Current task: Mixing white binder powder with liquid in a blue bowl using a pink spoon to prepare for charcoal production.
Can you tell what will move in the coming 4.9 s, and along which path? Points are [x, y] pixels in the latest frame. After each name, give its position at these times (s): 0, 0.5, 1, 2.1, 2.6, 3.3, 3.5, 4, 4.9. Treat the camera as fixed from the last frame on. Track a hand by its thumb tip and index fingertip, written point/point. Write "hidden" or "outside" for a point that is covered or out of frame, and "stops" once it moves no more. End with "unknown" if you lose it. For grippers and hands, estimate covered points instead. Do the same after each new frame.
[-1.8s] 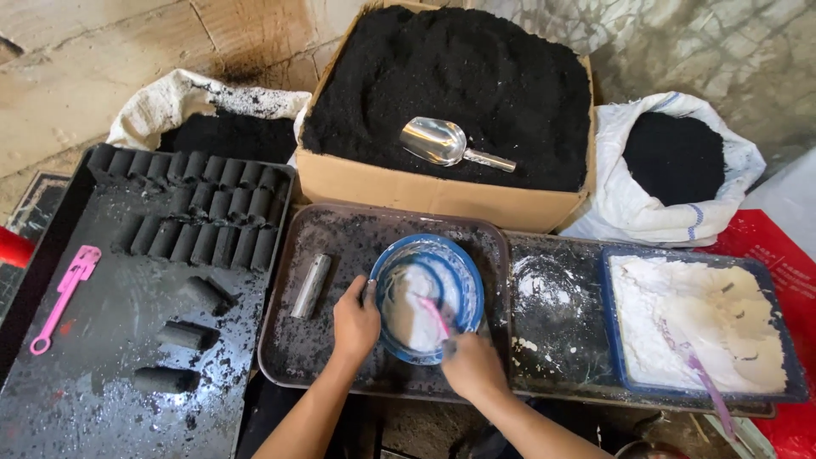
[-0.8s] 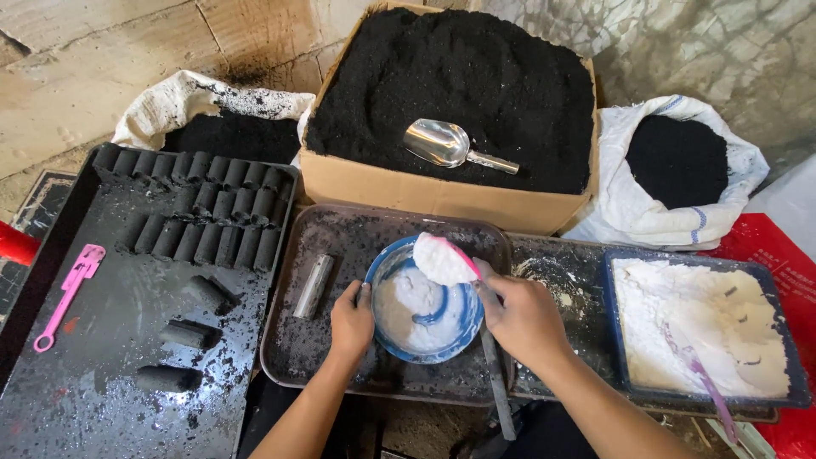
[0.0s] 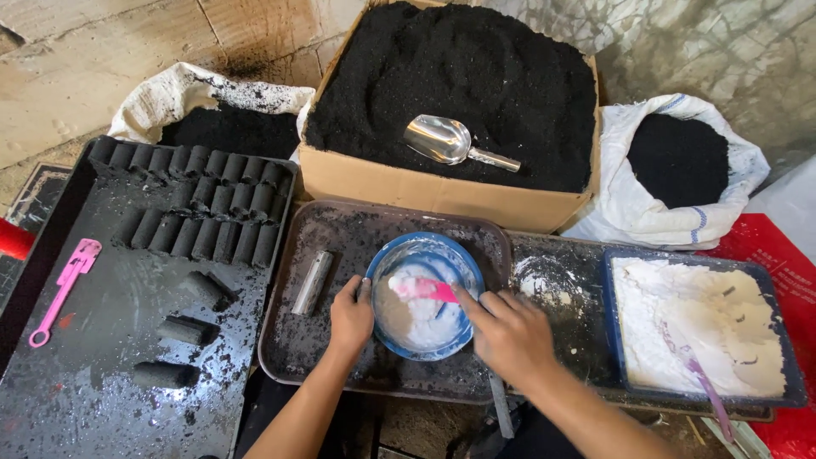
pink plastic spoon: [440, 292] [442, 305] [414, 301] [455, 305] [414, 304] [414, 302] [436, 311] [413, 324] [425, 338]
right hand: [481, 313]/[453, 288] [452, 326]/[462, 328] [415, 315]/[430, 317] [473, 316]/[476, 314] [415, 330]/[418, 321] [422, 328]/[422, 319] [456, 316]/[456, 323] [430, 341]/[426, 341] [466, 360]/[430, 338]

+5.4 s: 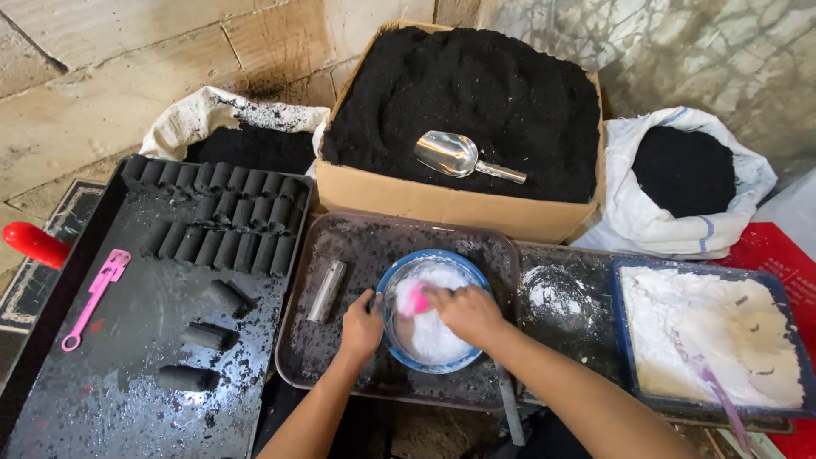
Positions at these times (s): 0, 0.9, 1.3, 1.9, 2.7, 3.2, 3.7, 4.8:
pink plastic spoon: [420, 300] [433, 307] [445, 281] [450, 276] [454, 284] [445, 320] [435, 310] [481, 234]
left hand: [381, 296]/[369, 291] [384, 293]/[374, 283] [388, 286]/[381, 278] [384, 294]/[377, 284] [382, 299]/[386, 314] [389, 291]/[391, 308] [380, 295]/[376, 288] [374, 295]/[365, 292]
right hand: [451, 303]/[423, 285] [443, 331]/[439, 326] [460, 298]/[454, 280] [482, 297]/[459, 274] [484, 308]/[462, 276] [455, 351]/[455, 370] [446, 328]/[434, 331] [500, 250]/[497, 238]

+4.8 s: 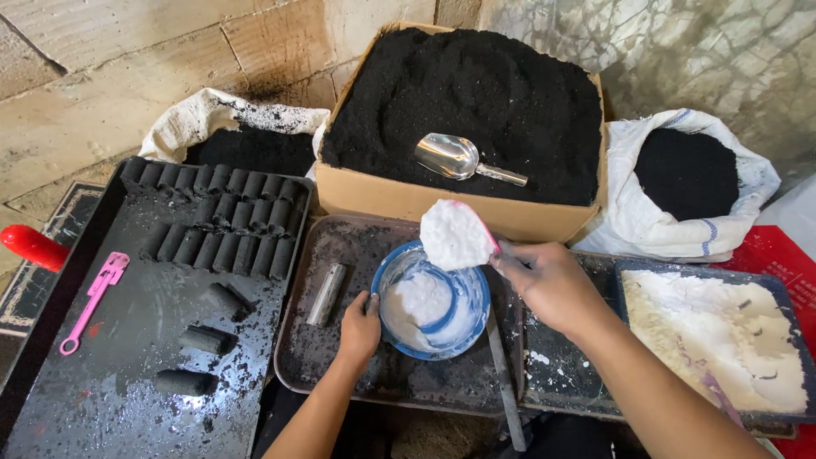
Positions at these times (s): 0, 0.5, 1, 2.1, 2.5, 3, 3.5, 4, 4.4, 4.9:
pink plastic spoon: [481, 238] [493, 217] [496, 227] [447, 271] [447, 336] [473, 299] [432, 315] [454, 285] [483, 248] [491, 226]
left hand: [373, 299]/[364, 296] [373, 298]/[364, 295] [371, 298]/[364, 295] [390, 303]/[372, 291] [388, 303]/[388, 310] [390, 305]/[374, 291] [391, 317]/[374, 301] [383, 310]/[372, 301] [378, 312]/[363, 305] [377, 309]/[363, 304]
right hand: [500, 255]/[497, 242] [517, 242]/[515, 229] [515, 248]/[507, 235] [460, 297]/[454, 282] [483, 341]/[448, 327] [504, 327]/[489, 295] [438, 336]/[431, 345] [460, 295]/[453, 299] [499, 267]/[491, 254] [510, 253]/[510, 233]

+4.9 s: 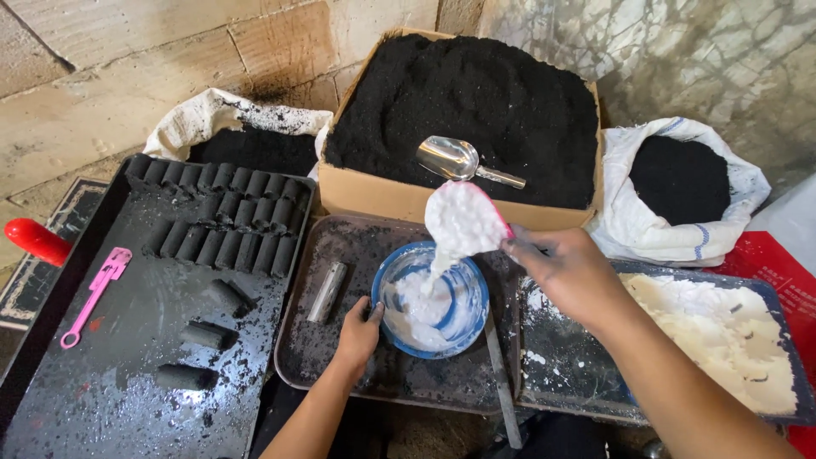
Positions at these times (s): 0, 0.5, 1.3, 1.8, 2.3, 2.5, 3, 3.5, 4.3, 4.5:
pink plastic spoon: [493, 222] [493, 220] [455, 273] [446, 336] [462, 294] [468, 323] [430, 306] [467, 274] [512, 216] [512, 212]
left hand: [379, 304]/[365, 299] [379, 305]/[366, 299] [381, 310]/[379, 302] [389, 307]/[398, 304] [390, 313]/[382, 301] [393, 311]/[397, 312] [387, 315]/[387, 307] [384, 314]/[369, 305] stops
right hand: [511, 247]/[511, 229] [517, 239]/[511, 237] [478, 289]/[465, 274] [486, 342]/[451, 328] [492, 319]/[477, 290] [495, 357]/[480, 325] [442, 328]/[430, 325] [472, 292]/[468, 286] [525, 238]/[523, 231] [529, 240]/[524, 227]

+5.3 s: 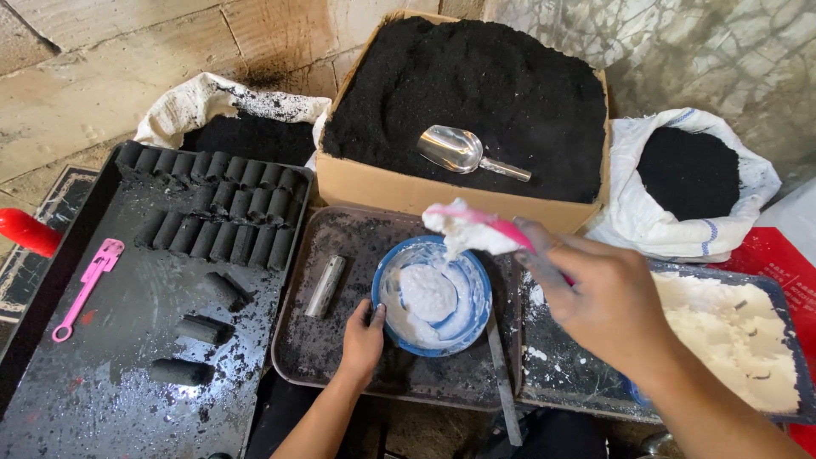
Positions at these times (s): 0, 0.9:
pink plastic spoon: [502, 231] [420, 316]
left hand: [382, 307]/[366, 300] [388, 309]/[389, 302]
right hand: [531, 265]/[518, 227] [461, 330]/[425, 307]

